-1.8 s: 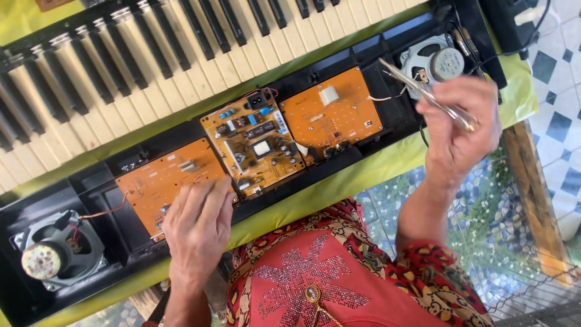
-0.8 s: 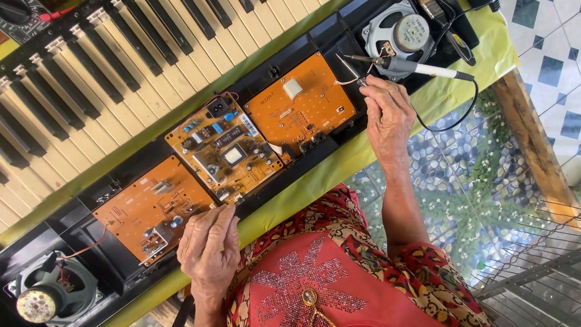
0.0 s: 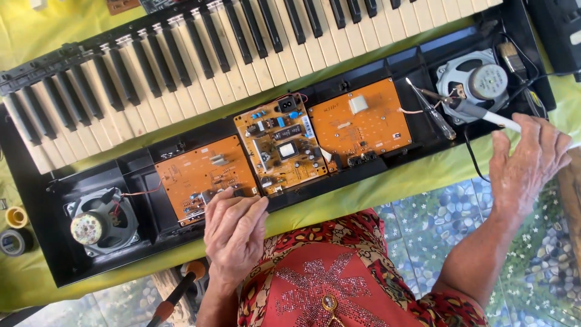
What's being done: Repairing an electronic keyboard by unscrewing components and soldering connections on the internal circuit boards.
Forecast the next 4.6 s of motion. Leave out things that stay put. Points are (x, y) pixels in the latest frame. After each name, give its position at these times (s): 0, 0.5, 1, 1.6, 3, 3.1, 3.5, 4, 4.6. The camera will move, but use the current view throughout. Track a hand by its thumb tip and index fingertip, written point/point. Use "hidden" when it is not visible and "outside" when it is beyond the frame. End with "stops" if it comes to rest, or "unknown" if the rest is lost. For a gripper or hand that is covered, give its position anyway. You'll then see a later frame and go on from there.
white and grey soldering iron: (486, 114) (461, 155) (435, 196) (351, 203) (345, 209) (357, 214) (330, 171) (270, 86) (323, 46)
left hand: (268, 211)/(266, 200) (287, 207)/(290, 200) (338, 228)/(336, 192) (324, 203)/(325, 190) (325, 208)/(326, 196) (337, 209)/(337, 202) (307, 171)/(311, 158) (239, 103)/(245, 88) (241, 95)/(240, 85)

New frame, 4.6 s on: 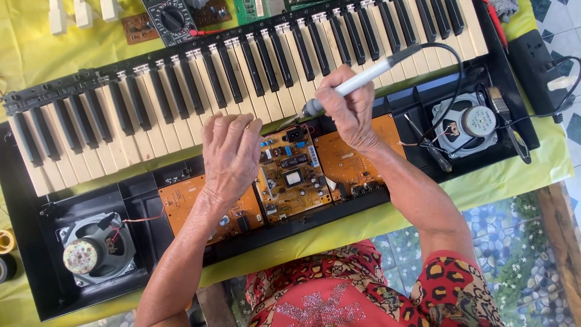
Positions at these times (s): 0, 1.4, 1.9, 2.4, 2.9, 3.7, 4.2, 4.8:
white and grey soldering iron: (338, 92) (313, 127) (311, 129) (309, 133) (306, 148) (311, 149) (343, 117) (341, 99)
thin red circuit board wire: (300, 125) (276, 133) (274, 133) (274, 134) (273, 135) (278, 132) (279, 132) (284, 129)
left hand: (259, 131)/(259, 122) (265, 148)/(262, 151) (264, 147)/(261, 151) (262, 146)/(262, 148) (265, 146)/(264, 145) stops
right hand: (318, 90)/(317, 96) (290, 130)/(299, 131) (290, 130)/(299, 133) (289, 132)/(299, 135) (282, 141)/(296, 146) (281, 142)/(295, 144) (313, 115)/(322, 119) (318, 94)/(327, 105)

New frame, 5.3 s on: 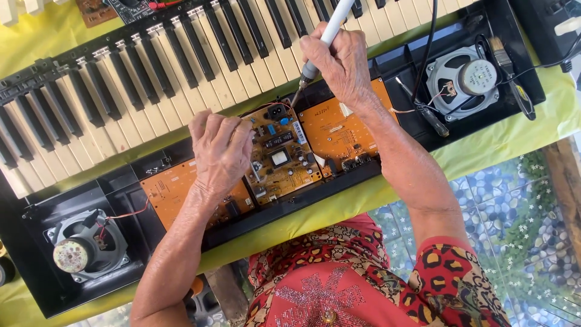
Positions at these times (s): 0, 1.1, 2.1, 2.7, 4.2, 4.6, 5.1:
white and grey soldering iron: (325, 42) (320, 42) (316, 50) (316, 51) (334, 46) (329, 57) (327, 57)
thin red circuit board wire: (267, 105) (289, 99) (295, 105) (281, 99) stops
left hand: (245, 122)/(248, 123) (266, 99)/(273, 106) (283, 111)/(281, 119) (251, 115)/(249, 120) (253, 91)/(262, 93) (255, 91)/(263, 101) (255, 100)/(262, 103)
right hand: (304, 39)/(303, 53) (300, 42)/(302, 61) (294, 50)/(304, 60) (294, 53)/(302, 61) (311, 41)/(312, 55) (307, 52)/(308, 64) (304, 55)/(305, 65)

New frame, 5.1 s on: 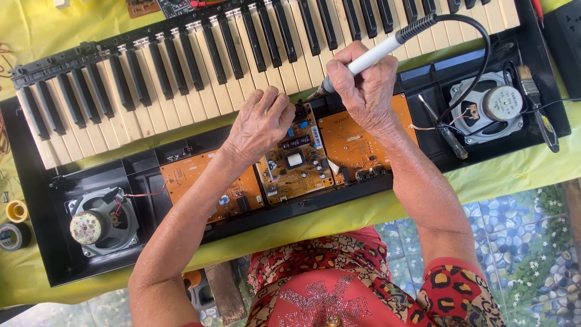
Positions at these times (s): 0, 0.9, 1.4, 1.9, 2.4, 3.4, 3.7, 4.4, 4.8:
white and grey soldering iron: (354, 67) (320, 105) (309, 124) (315, 117) (317, 118) (316, 124) (310, 130) (333, 108) (331, 93)
thin red circuit board wire: (299, 103) (279, 104) (276, 110) (273, 110) (271, 111) (269, 112) (267, 111) (276, 112) (276, 112)
left hand: (278, 101)/(285, 105) (259, 115)/(265, 118) (250, 125)/(260, 117) (249, 126)/(257, 118) (247, 126)/(254, 118) (248, 127)/(256, 119) (248, 127)/(256, 117) (237, 124)/(252, 112) (259, 123)/(262, 116)
right hand: (332, 62)/(332, 73) (295, 101)/(301, 103) (280, 126)/(287, 118) (287, 109)/(298, 117) (288, 109)/(299, 117) (282, 113)/(293, 121) (279, 120)/(293, 126) (298, 102)/(304, 107) (299, 101)/(305, 91)

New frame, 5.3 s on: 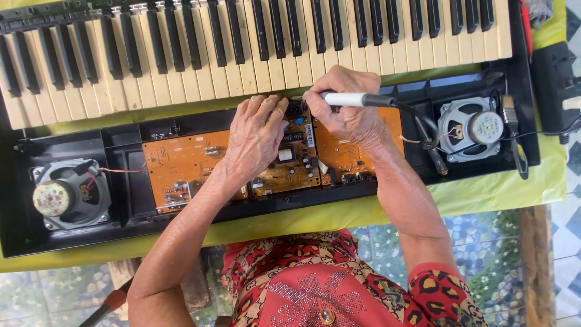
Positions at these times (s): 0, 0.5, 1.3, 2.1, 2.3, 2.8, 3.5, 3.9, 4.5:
white and grey soldering iron: (332, 99) (331, 103) (318, 118) (317, 121) (318, 124) (317, 126) (324, 119) (352, 102) (424, 170)
left hand: (285, 119)/(285, 102) (289, 115)/(284, 101) (288, 114)/(285, 105) (288, 116)/(286, 105) (287, 118)/(285, 107) (288, 118)/(284, 104) (284, 130)/(279, 106) (202, 158)/(195, 141) (101, 196)/(95, 185)
right hand: (307, 95)/(313, 97) (305, 93)/(310, 98) (295, 107)/(308, 113) (297, 107)/(307, 115) (297, 110)/(306, 116) (298, 112)/(306, 117) (297, 101)/(307, 105) (316, 106)/(320, 94) (406, 182)/(397, 155)

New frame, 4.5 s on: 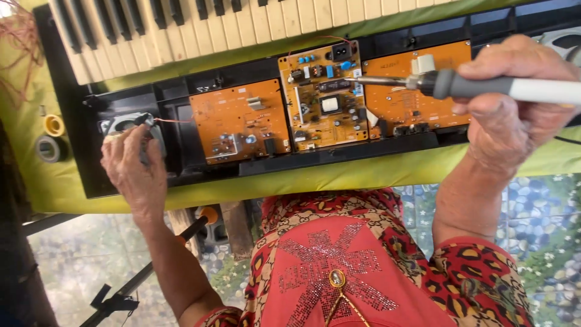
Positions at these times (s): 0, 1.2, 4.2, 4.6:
white and grey soldering iron: (508, 88) (426, 90) hidden outside
left hand: (152, 137)/(147, 127) (77, 158)/(73, 150) (312, 91)/(309, 85) (316, 90)/(313, 83)
right hand: (480, 105)/(471, 73) (398, 99)/(395, 78) unknown

